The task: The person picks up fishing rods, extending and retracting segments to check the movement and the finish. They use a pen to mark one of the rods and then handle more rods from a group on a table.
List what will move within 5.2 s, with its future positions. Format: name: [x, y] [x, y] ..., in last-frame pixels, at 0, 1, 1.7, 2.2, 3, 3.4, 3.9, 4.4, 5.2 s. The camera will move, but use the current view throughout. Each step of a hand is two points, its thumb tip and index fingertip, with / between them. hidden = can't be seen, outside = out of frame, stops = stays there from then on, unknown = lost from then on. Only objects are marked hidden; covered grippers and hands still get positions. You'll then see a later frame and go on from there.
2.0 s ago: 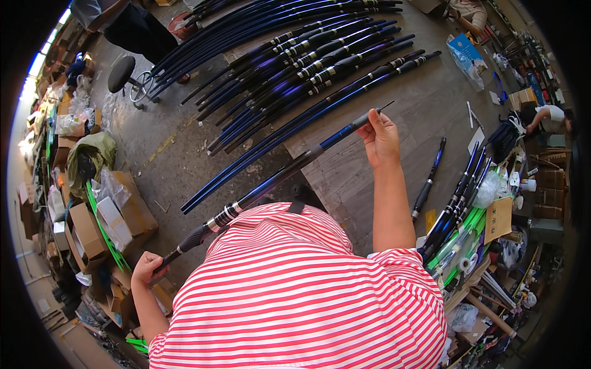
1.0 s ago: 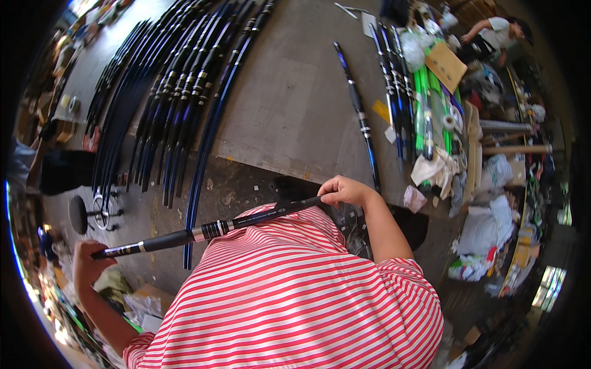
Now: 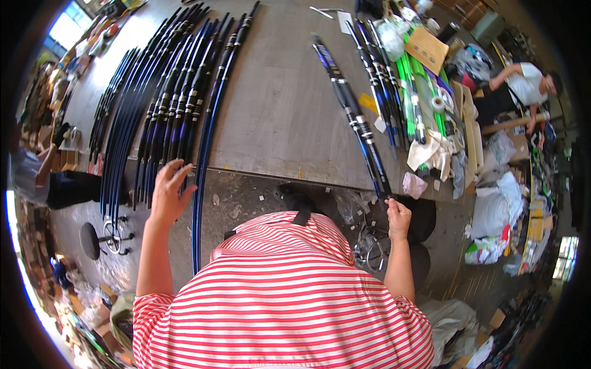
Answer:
blue and black telescopic fishing rod: [355, 113] [352, 92] stops
blue and black telescopic fishing rod: [211, 125] [223, 137] [230, 134] [242, 113] [217, 119] [222, 152] [225, 181] [231, 183] [221, 223]
left hand: [193, 188]/[190, 166] [218, 260]/[215, 265] [217, 288]/[215, 294] [238, 294]/[241, 298] [178, 251]/[201, 260] [194, 281]/[208, 290] [187, 315]/[201, 321] [182, 322]/[195, 326] [149, 315]/[155, 327]
right hand: [391, 200]/[386, 202] [292, 113]/[291, 110] [236, 59]/[228, 68] [245, 29]/[241, 45] [205, 97]/[199, 105] [221, 109]/[206, 115] [242, 106]/[237, 104] [256, 98]/[255, 95] [296, 129]/[277, 128]

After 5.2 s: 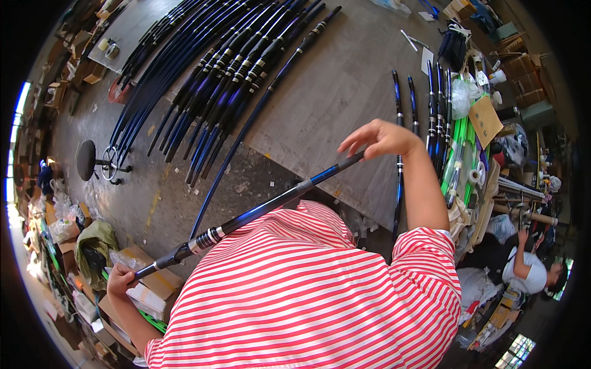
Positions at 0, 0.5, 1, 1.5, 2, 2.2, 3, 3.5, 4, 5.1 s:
blue and black telescopic fishing rod: [249, 216] [233, 216] [439, 123] [432, 134] hidden hidden hidden hidden hidden hidden
blue and black telescopic fishing rod: [254, 114] [254, 114] [254, 114] [254, 114] [246, 123] [259, 123] [303, 107] [316, 32] [265, 161] [260, 183]
left hand: [131, 274]/[132, 285] [99, 202]/[108, 203] [161, 158]/[168, 153] [187, 213]/[184, 210] [198, 242]/[196, 247] [201, 260]/[196, 261] [215, 266]/[210, 274] [179, 170]/[226, 171] [182, 254]/[189, 264] [153, 289]/[163, 293]
right hand: [364, 159]/[344, 146] [345, 216]/[337, 205] [432, 208]/[433, 202] [439, 193]/[445, 192] [286, 93]/[286, 96] [279, 75]/[275, 79] [359, 26]/[343, 37] [219, 190]/[204, 165] [357, 80]/[326, 79] [347, 103]/[344, 94]

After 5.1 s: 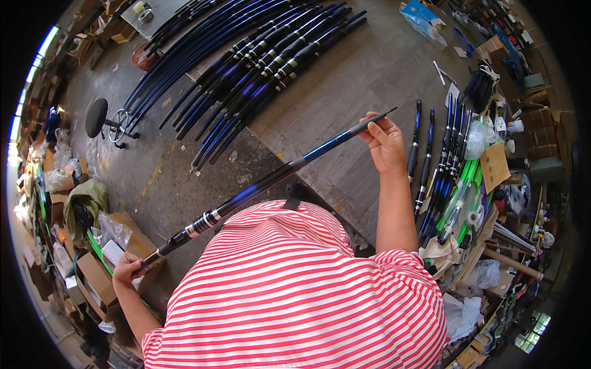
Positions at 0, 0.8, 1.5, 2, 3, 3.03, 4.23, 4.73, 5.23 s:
blue and black telescopic fishing rod: [268, 182] [228, 212] [438, 161] [444, 169] hidden hidden hidden hidden hidden
blue and black telescopic fishing rod: hidden hidden hidden hidden [242, 50] [245, 49] [123, 53] [128, 101] [101, 121]
left hand: [137, 262]/[146, 268] [116, 226]/[111, 236] [151, 140]/[156, 137] [169, 171]/[175, 171] [201, 157]/[209, 158] [201, 157]/[208, 158] [150, 147]/[157, 161] [116, 142]/[124, 134] [95, 127]/[106, 114]
right hand: [371, 123]/[369, 114] [345, 203]/[335, 192] [411, 254]/[417, 247] [441, 241]/[443, 237] [296, 66]/[314, 65] [295, 66]/[313, 65] [250, 50]/[245, 41] [230, 90]/[224, 87] [239, 131]/[245, 146]

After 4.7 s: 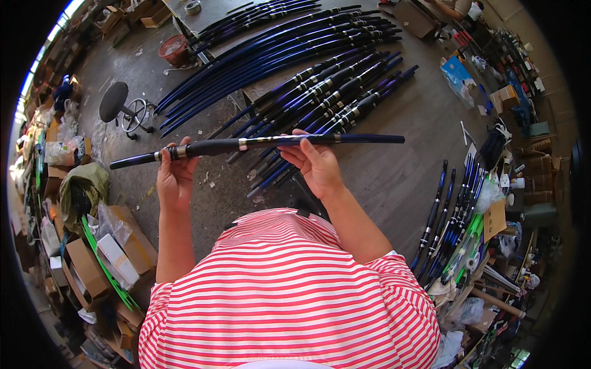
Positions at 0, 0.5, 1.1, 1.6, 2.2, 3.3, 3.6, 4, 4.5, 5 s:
blue and black telescopic fishing rod: [254, 143] [205, 148] [390, 74] [338, 136] [285, 162] [330, 165] [324, 165] stops
blue and black telescopic fishing rod: hidden hidden hidden hidden [337, 128] [337, 128] [342, 121] [353, 121] [272, 156] [233, 171]
left hand: [161, 153]/[172, 146] [141, 131]/[156, 118] [261, 142]/[290, 150] [202, 215]/[200, 229] [226, 209]/[214, 188] [265, 189]/[260, 182] [273, 188]/[267, 190] [242, 191]/[247, 213] [166, 181]/[183, 167] [147, 184]/[159, 173]
right hand: [319, 137]/[305, 129] [314, 178]/[316, 192] [286, 142]/[286, 143] [388, 100]/[380, 102] [352, 114]/[346, 125] [358, 130]/[359, 145] [342, 117]/[338, 121] [345, 154]/[329, 127] [327, 149]/[314, 146] [383, 151]/[373, 157]

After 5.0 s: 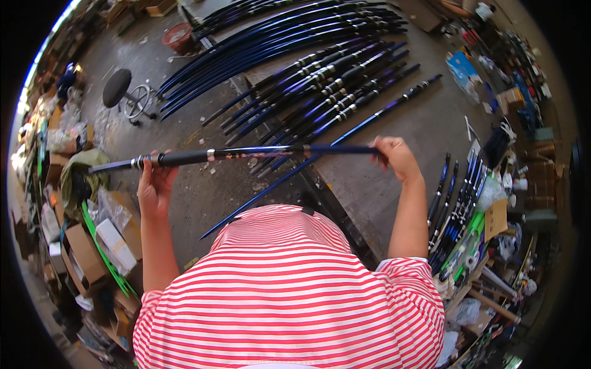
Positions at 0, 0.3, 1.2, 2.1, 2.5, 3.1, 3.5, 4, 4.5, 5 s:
blue and black telescopic fishing rod: [231, 153] [199, 131] [358, 134] [346, 161] [331, 160] stops
blue and black telescopic fishing rod: hidden hidden hidden [343, 115] [343, 115] [357, 114] [363, 117] [241, 151] [200, 163] [415, 19]
left hand: [143, 162]/[156, 152] [130, 118]/[150, 99] [200, 192]/[196, 213] [261, 222]/[258, 239] [279, 198]/[273, 194] [282, 178]/[275, 185] [238, 172]/[245, 192] [159, 166]/[171, 155] [147, 155]/[154, 144] [288, 148]/[319, 162]
right hand: [383, 136]/[373, 143] [322, 174]/[325, 191] [413, 108]/[402, 109] [388, 110]/[389, 131] [369, 128]/[368, 142] [348, 111]/[346, 112] [366, 141]/[343, 109] [336, 135]/[324, 131] [324, 174]/[326, 186] [322, 161]/[309, 161]

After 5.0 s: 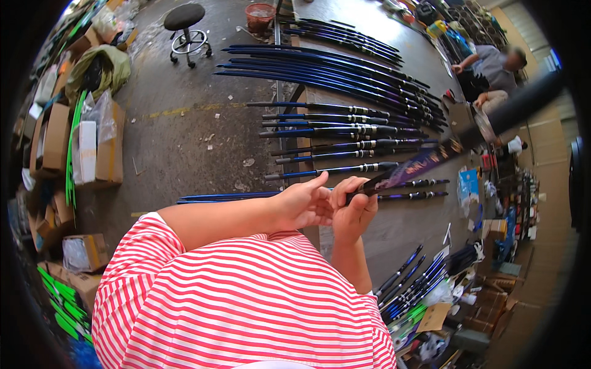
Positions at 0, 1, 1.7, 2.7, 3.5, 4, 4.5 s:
blue and black telescopic fishing rod: [471, 138] [353, 195] [343, 177] [359, 176] stops
blue and black telescopic fishing rod: [356, 169] [356, 169] [356, 169] [389, 190] [278, 158] [365, 91] [417, 184]
left hand: [323, 170]/[339, 196] [261, 199]/[254, 181] [279, 183]/[273, 178] [263, 165]/[257, 182] [196, 100]/[208, 102] [293, 120]/[307, 136] [272, 159]/[260, 183]
right hand: [359, 196]/[343, 191] [402, 187]/[396, 194] [372, 173]/[367, 180] [377, 207]/[378, 174] [388, 210]/[386, 199] [351, 203]/[331, 206] [406, 182]/[396, 173]

